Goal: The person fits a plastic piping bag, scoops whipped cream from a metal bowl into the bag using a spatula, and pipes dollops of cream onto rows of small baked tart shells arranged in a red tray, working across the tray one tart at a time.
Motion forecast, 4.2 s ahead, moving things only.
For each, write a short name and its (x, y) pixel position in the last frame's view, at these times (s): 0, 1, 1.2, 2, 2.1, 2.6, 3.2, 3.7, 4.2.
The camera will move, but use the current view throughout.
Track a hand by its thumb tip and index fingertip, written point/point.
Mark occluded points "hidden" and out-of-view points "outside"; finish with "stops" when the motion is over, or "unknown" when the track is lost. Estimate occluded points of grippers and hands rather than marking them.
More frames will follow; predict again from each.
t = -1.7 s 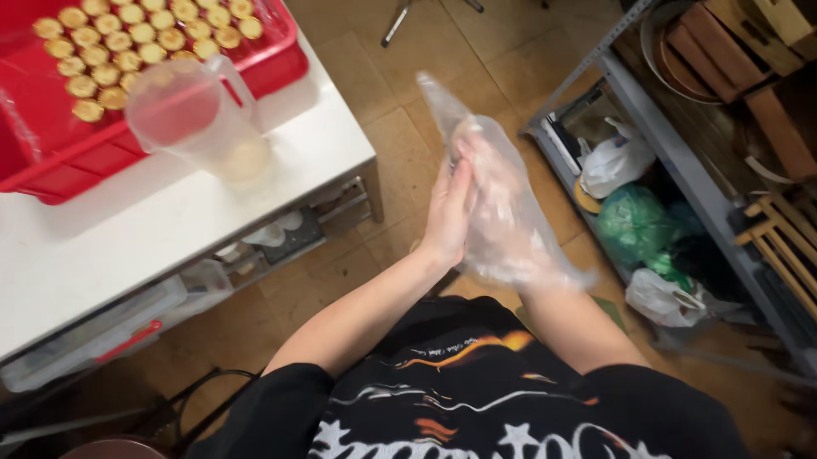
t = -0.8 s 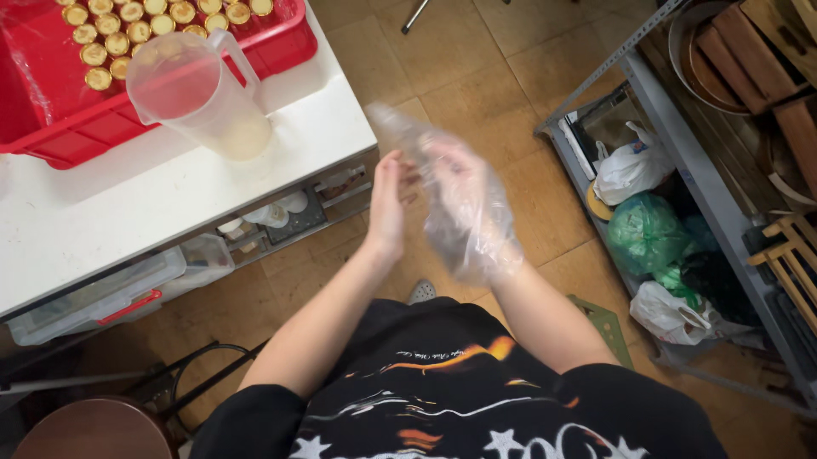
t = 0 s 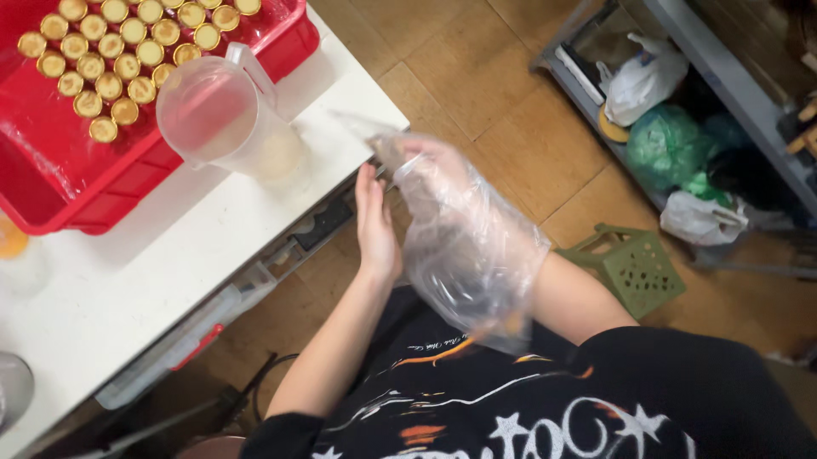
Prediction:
clear plastic piping bag: (460, 242) (446, 126) (496, 87) (630, 15) (618, 10) outside outside outside outside
brown cloth: hidden (470, 238) (500, 209) (550, 122) (557, 110) (592, 50) outside outside outside
left hand: (373, 179)/(367, 158) (409, 101)/(412, 95) (446, 54)/(451, 47) outside outside outside outside outside outside
right hand: (394, 156)/(389, 148) (478, 194)/(474, 192) (557, 149)/(512, 146) (607, 31)/outside (609, 21)/outside (652, 8)/(631, 13) outside outside outside

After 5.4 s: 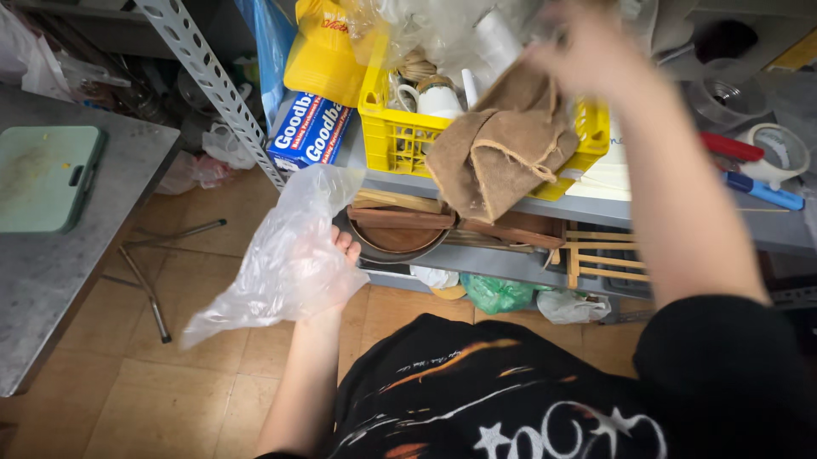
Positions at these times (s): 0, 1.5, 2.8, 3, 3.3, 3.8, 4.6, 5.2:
clear plastic piping bag: (283, 255) outside outside outside outside outside outside outside
left hand: (306, 235)/(321, 230) outside outside outside outside outside outside outside
right hand: (493, 89)/(507, 68) (194, 400)/(192, 413) outside outside outside outside outside outside

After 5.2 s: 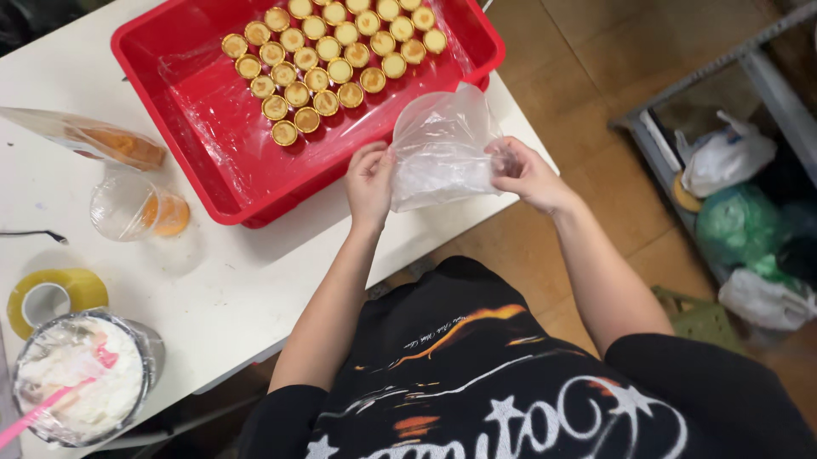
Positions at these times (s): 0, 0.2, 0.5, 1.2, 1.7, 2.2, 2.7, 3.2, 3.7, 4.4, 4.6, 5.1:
clear plastic piping bag: (443, 156) (451, 124) (463, 89) (462, 149) (475, 155) (457, 159) (451, 167) (438, 161) (320, 226) (186, 290) stops
translucent plastic pitcher: (442, 147) (442, 147) (442, 147) (442, 147) (442, 147) (453, 178) (448, 179) (439, 178) (326, 230) (206, 296) stops
metal bowl of whipped cream: (84, 377) (84, 377) (84, 377) (84, 377) (84, 377) (84, 377) (84, 377) (84, 377) (84, 377) (84, 377) (84, 377) (116, 343)
left hand: (391, 148)/(395, 151) (394, 118)/(399, 132) (403, 92)/(403, 105) (428, 136)/(427, 147) (412, 148)/(416, 155) (425, 184)/(403, 155) (405, 177)/(402, 156) (401, 179)/(396, 157) (291, 240)/(279, 218) (172, 384)/(181, 369) (135, 433)/(142, 416) (61, 418)/(94, 384)
right hand: (493, 178)/(489, 155) (495, 114)/(490, 120) (503, 73)/(494, 83) (476, 125)/(471, 142) (486, 116)/(482, 108) (504, 136)/(497, 119) (440, 213)/(434, 215) (467, 193)/(442, 183) (457, 249)/(447, 247) (230, 324)/(224, 327) (117, 327)/(114, 319) (141, 267)/(154, 276)

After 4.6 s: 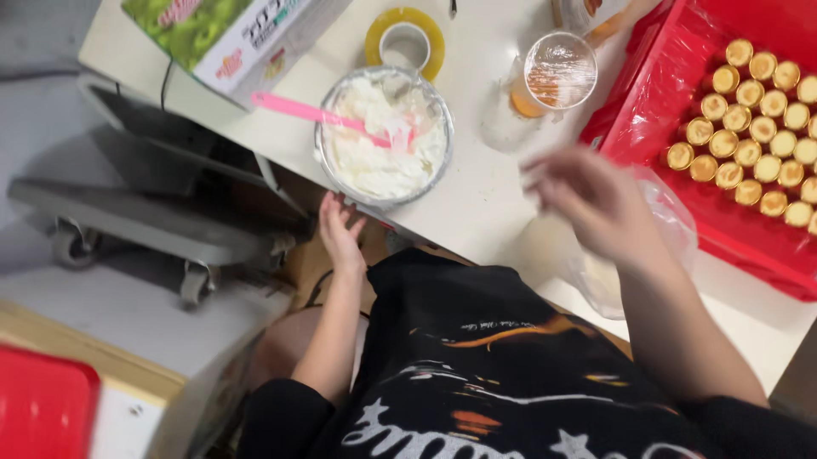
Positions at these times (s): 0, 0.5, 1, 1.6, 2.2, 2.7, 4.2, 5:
metal bowl of whipped cream: (383, 136) (406, 135) (455, 139) stops
pink spatula: (325, 117) (325, 117) (325, 117) (325, 117) (325, 117) (325, 117) (325, 117) (485, 139)
clear cling film sheet: (383, 136) (383, 136) (383, 136) (445, 140) (422, 139) (412, 95) (397, 94) (436, 72)
left hand: (333, 199)/(334, 187) (319, 134)/(337, 128) (351, 121)/(384, 124) (395, 173)/(405, 183) (393, 184)/(392, 179) (359, 109)/(360, 105) (380, 64)/(379, 71) (447, 100)/(464, 67)
right hand: (544, 190)/(531, 172) (479, 107)/(462, 116) (477, 199)/(467, 201) (428, 167)/(430, 168) (417, 133)/(418, 135) (448, 35)/(460, 46) (528, 100)/(530, 91) (521, 100)/(527, 99)

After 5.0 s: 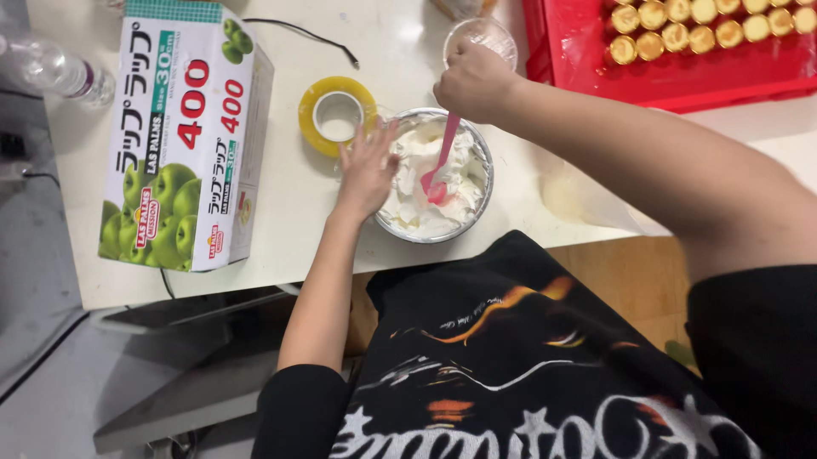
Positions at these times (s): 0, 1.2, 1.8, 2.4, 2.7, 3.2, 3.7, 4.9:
pink spatula: (446, 147) (429, 165) (433, 198) (476, 193) (467, 217) (465, 209) (530, 195) (760, 223)
left hand: (399, 147)/(394, 110) (359, 202)/(368, 191) (364, 198)/(376, 187) (368, 202)/(378, 190) (368, 204)/(379, 193) (367, 199)/(379, 189) (346, 221)/(353, 222) (506, 231)/(507, 224)
right hand: (457, 101)/(461, 96) (487, 185)/(478, 175) (485, 203)/(475, 195) (509, 206)/(514, 209) (505, 234)/(496, 238) (508, 237)/(494, 234) (575, 239)/(553, 227) (754, 261)/(756, 237)

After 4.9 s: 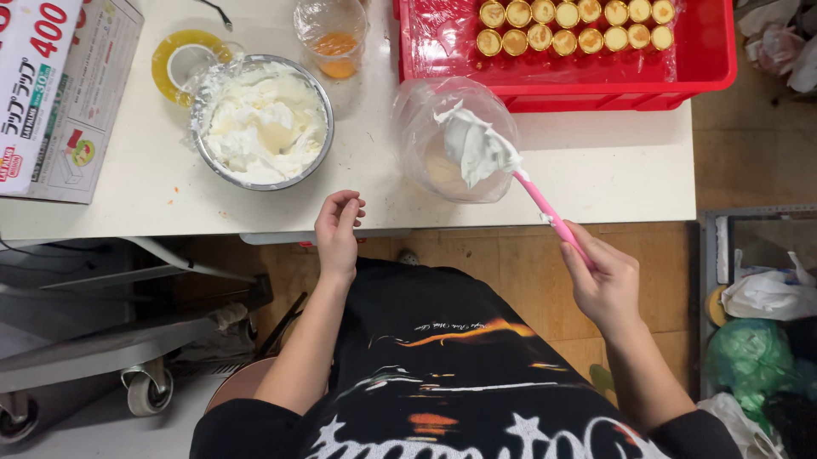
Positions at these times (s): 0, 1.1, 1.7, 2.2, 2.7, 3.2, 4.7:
pink spatula: (526, 185) (483, 176) (331, 139) (320, 176) (326, 179) (335, 134) (527, 186)
left hand: (354, 202)/(358, 196) (329, 208)/(335, 205) (206, 175)/(228, 166) (196, 165)/(226, 161) (179, 162)/(219, 157) (156, 177)/(173, 169) (313, 202)/(322, 194)
right hand: (565, 242)/(568, 219) (525, 242)/(515, 219) (353, 155)/(363, 160) (339, 186)/(342, 195) (364, 200)/(355, 204) (383, 176)/(370, 177) (560, 244)/(566, 222)

